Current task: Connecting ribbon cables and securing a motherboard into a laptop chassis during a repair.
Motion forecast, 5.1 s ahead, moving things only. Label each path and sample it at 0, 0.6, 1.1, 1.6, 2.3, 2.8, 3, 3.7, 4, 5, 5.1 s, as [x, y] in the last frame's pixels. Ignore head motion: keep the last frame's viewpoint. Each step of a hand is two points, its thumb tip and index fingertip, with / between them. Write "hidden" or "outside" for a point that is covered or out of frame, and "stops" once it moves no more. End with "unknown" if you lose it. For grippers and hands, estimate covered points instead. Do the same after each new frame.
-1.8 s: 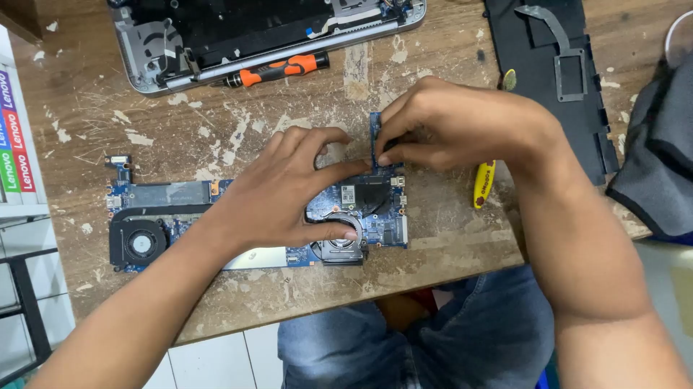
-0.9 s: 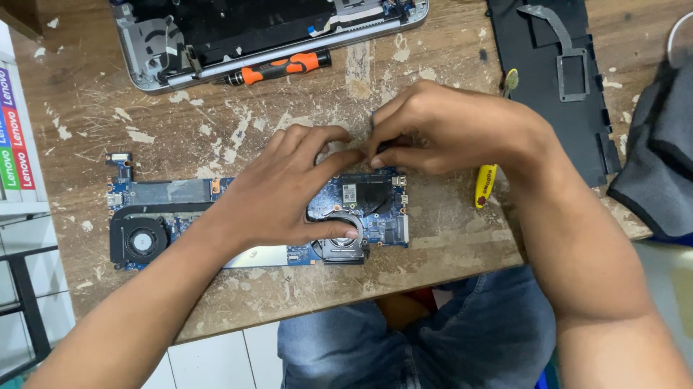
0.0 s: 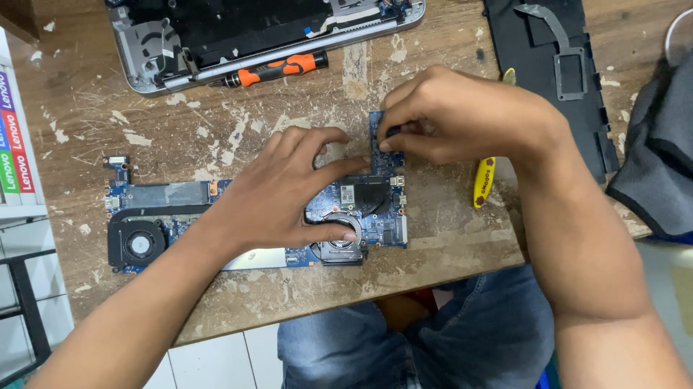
small black brush: [394, 131] [385, 152] [384, 149] [393, 155] [391, 132] [401, 136] [384, 146] [396, 130] [374, 140] [382, 123] [396, 123]
right hand: [386, 144]/[388, 150] [374, 174]/[365, 176] [379, 164]/[362, 167] [387, 174]/[381, 180] [379, 148]/[374, 151] [389, 157]/[388, 159] [380, 166]/[365, 162] [385, 146]/[381, 149] [360, 157]/[352, 152] [368, 140]/[360, 138] [385, 142]/[377, 140]

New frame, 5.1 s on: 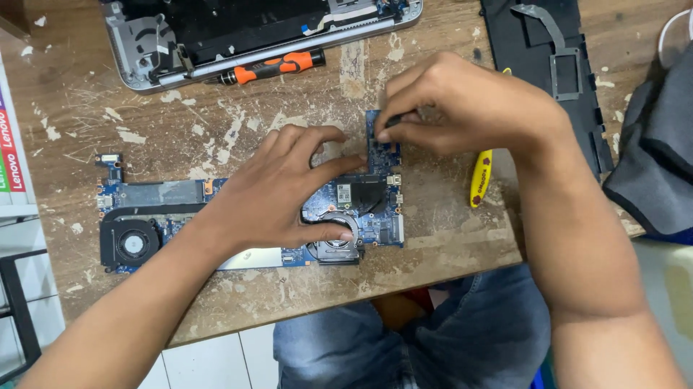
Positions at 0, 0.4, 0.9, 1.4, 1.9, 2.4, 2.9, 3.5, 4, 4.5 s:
small black brush: [394, 121] [385, 128] [380, 135] [386, 124] [394, 101] [403, 103] [396, 123] [395, 116] [390, 116] [390, 132]
left hand: [351, 241]/[361, 161] [351, 243]/[360, 161] [349, 243]/[361, 161] [350, 246]/[360, 163] [345, 261]/[359, 164] [334, 283]/[358, 168] [328, 292]/[360, 170] [328, 290]/[360, 169] [328, 290]/[361, 172] [328, 282]/[364, 187]
right hand: [383, 140]/[375, 138] [375, 143]/[368, 145] [368, 153]/[357, 154] [374, 140]/[366, 139] [380, 112]/[375, 110] [381, 124]/[381, 119] [383, 145]/[376, 146] [380, 136]/[377, 136] [375, 134]/[368, 130] [383, 148]/[375, 154]

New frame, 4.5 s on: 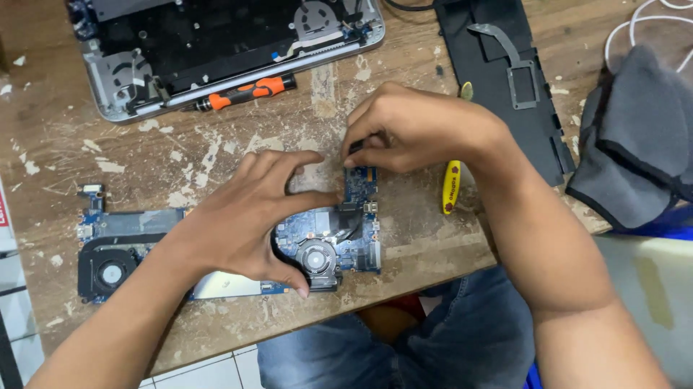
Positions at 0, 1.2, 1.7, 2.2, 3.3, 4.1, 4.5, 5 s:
blue laptop motherboard with two fans: [230, 247] [227, 247] [226, 247] [226, 247] [226, 246] [226, 246] [228, 243] [228, 223]
small black brush: [357, 147] [360, 141] [363, 120] [361, 123] [358, 129] [361, 130] [351, 131] [346, 128]
left hand: [305, 297]/[337, 201] [307, 298]/[336, 200] [305, 298]/[337, 199] [307, 297]/[335, 197] [311, 294]/[334, 198] [311, 303]/[335, 197] [314, 298]/[337, 193] [327, 258]/[334, 172]
right hand: [352, 163]/[345, 169] [351, 162]/[338, 162] [351, 138]/[346, 134] [350, 141]/[345, 140] [348, 145]/[348, 149] [351, 150]/[346, 153] [341, 151]/[338, 149] [336, 140]/[331, 141]

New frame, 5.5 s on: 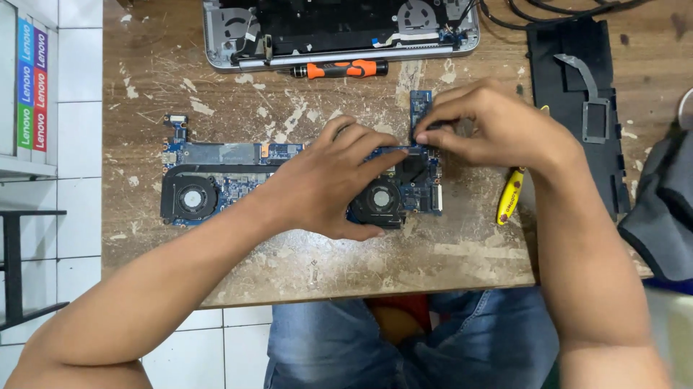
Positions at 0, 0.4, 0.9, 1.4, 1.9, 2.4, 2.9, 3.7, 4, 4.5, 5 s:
small black brush: [432, 128] [429, 129] [434, 140] [428, 138] [412, 146] [410, 157] [401, 172] [436, 167] [421, 180] [423, 183] [426, 176]
left hand: [383, 236]/[404, 155] [383, 240]/[401, 154] [380, 239]/[400, 154] [383, 241]/[402, 143] [384, 243]/[399, 117] [382, 242]/[400, 120] [384, 242]/[401, 121] [380, 242]/[404, 130] stops
right hand: [421, 142]/[413, 138] [414, 144]/[409, 140] [419, 160]/[410, 156] [415, 157]/[410, 152] [403, 160]/[395, 156] [399, 176]/[391, 169] [390, 188]/[380, 182] [424, 189]/[418, 188] [411, 200]/[402, 200] [413, 203]/[408, 205] [417, 193]/[410, 195]

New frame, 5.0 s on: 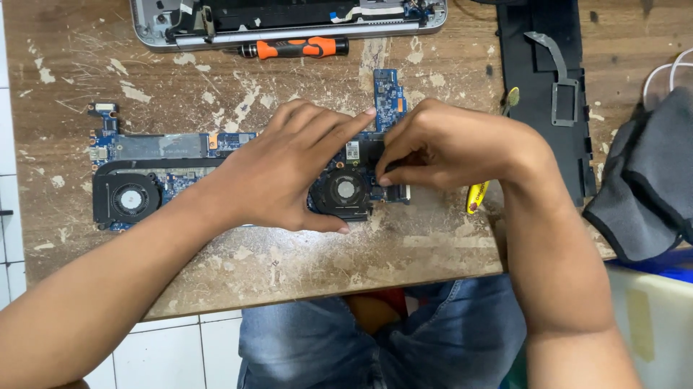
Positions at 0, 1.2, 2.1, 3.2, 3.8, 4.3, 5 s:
small black brush: [394, 166] [403, 144] [408, 150] [414, 139] [414, 116] [413, 135] [414, 138]
left hand: [348, 235]/[368, 119] [348, 235]/[370, 118] [348, 235]/[369, 120] [345, 232]/[375, 157] stops
right hand: [384, 185]/[377, 186] [396, 160]/[382, 159] [399, 167]/[394, 168] [404, 161]/[392, 159] [406, 128]/[402, 134] [406, 154]/[394, 155] [407, 158]/[398, 160]

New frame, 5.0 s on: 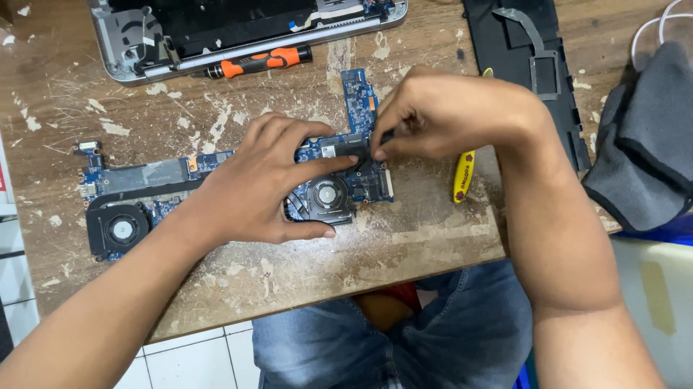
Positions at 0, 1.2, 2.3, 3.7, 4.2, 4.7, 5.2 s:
small black brush: [388, 136] [385, 109] [377, 121] [388, 127] [380, 127] [366, 131] [366, 125]
left hand: [329, 237]/[353, 163] [330, 238]/[353, 162] [323, 250]/[350, 155] [322, 250]/[349, 154] [323, 250]/[349, 156] [326, 251]/[329, 161] [325, 252]/[327, 163]
right hand: [383, 157]/[375, 160] [371, 126]/[369, 123] [362, 139]/[358, 141] [381, 139]/[389, 151] [369, 147]/[364, 148] [360, 145]/[354, 151] [354, 139]/[347, 135]

